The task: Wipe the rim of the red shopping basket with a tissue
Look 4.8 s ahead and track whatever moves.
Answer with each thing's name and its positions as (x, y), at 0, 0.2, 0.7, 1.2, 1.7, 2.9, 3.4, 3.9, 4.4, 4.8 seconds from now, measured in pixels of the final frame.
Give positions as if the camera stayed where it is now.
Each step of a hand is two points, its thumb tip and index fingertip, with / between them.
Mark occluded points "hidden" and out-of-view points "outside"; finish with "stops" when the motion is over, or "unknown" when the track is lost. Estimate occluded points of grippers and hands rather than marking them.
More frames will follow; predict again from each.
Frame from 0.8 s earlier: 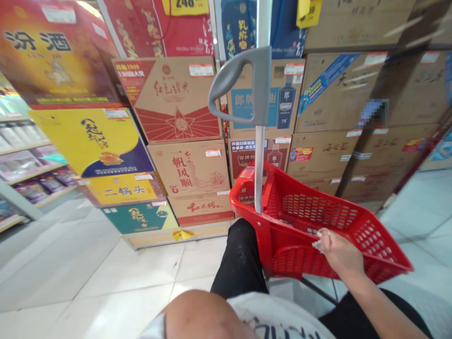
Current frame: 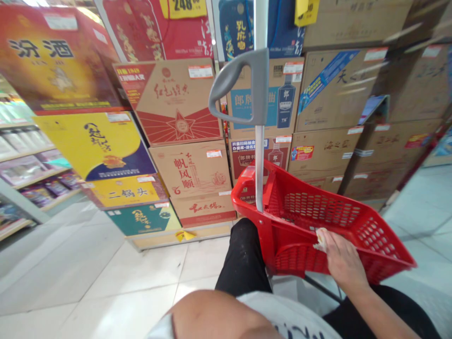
red shopping basket: (316, 226) (310, 208) (307, 213) (315, 220) (317, 215) (315, 222) (304, 213) (299, 213) (299, 211) (296, 211)
crumpled white tissue: (321, 242) (329, 223) (309, 222) (305, 227) (311, 230) (317, 233) (311, 223) stops
right hand: (328, 246)/(323, 231) (329, 224)/(321, 215) (313, 223)/(310, 225) (310, 232)/(305, 224) (313, 231)/(307, 228) (324, 228)/(316, 225) (316, 221)/(312, 227) (312, 228)/(306, 224) (313, 231)/(308, 223) (314, 231)/(308, 223)

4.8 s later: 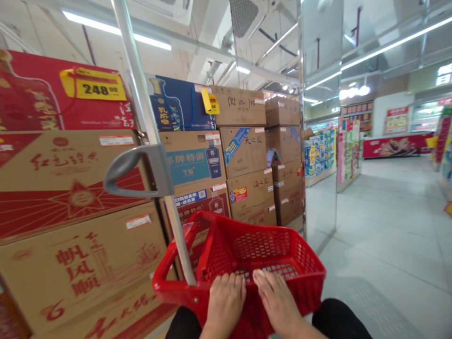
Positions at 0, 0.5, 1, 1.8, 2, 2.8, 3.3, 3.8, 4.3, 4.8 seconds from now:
crumpled white tissue: (257, 276) (259, 280) (258, 288) (257, 276) (258, 275) (265, 275) (266, 278) (265, 279) (267, 278) (264, 281)
left hand: (240, 280)/(239, 282) (239, 281)/(239, 284) (239, 285)/(238, 284) (247, 270)/(242, 275) (251, 273)/(242, 281) (258, 270)/(254, 257) (259, 281)/(257, 257) (259, 279)/(254, 260) unknown
right hand: (262, 281)/(256, 273) (261, 279)/(259, 279) (258, 280)/(256, 281) (261, 275)/(256, 272) (264, 284)/(257, 273) (274, 286)/(262, 267) (274, 288)/(261, 266) (278, 292)/(263, 272) (278, 290)/(265, 267) (277, 291)/(261, 271)

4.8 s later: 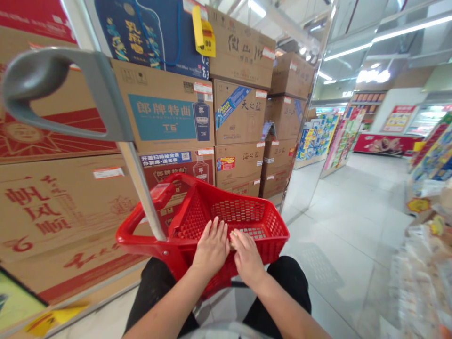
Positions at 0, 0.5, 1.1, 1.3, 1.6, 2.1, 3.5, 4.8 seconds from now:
right hand: (243, 251)/(231, 234) (240, 249)/(230, 232) (241, 251)/(232, 231) (239, 252)/(230, 232) (237, 246)/(230, 238) (237, 247)/(233, 246) (239, 245)/(234, 241) (239, 244)/(239, 244)

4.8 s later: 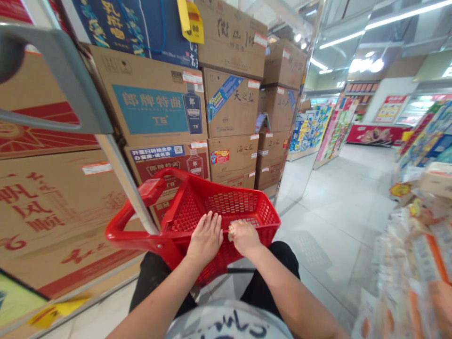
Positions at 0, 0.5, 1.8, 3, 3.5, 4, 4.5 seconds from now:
red shopping basket: (205, 221) (206, 221) (205, 225) (198, 230) (211, 225) (220, 221) (241, 225)
crumpled white tissue: (231, 233) (242, 232) (235, 236) (235, 241) (232, 241) (232, 237) (242, 239)
left hand: (221, 231)/(221, 217) (221, 231)/(222, 218) (221, 238)/(226, 228) (220, 245)/(223, 238) (228, 241)/(230, 236) (228, 241)/(229, 234) (238, 245)/(234, 239)
right hand: (234, 233)/(234, 232) (243, 231)/(242, 230) (239, 233)/(237, 233) (239, 241)/(235, 240) (237, 240)/(232, 237) (235, 239)/(233, 236) (247, 241)/(241, 239)

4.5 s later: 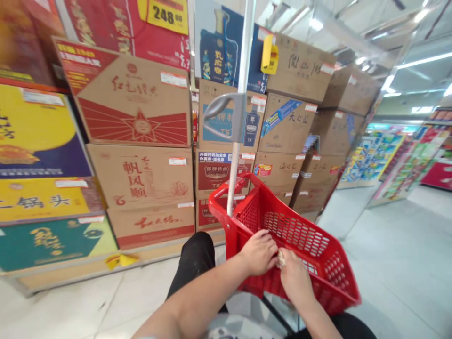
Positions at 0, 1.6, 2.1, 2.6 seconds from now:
red shopping basket: (282, 243) (282, 237) (279, 231) (277, 231)
crumpled white tissue: (281, 258) (260, 234) (265, 241) (273, 253)
left hand: (278, 263)/(274, 254) (258, 217)/(258, 216) (259, 217)/(259, 215) (260, 228)/(256, 211)
right hand: (286, 261)/(279, 257) (264, 240)/(258, 229) (270, 249)/(265, 234) (281, 264)/(271, 243)

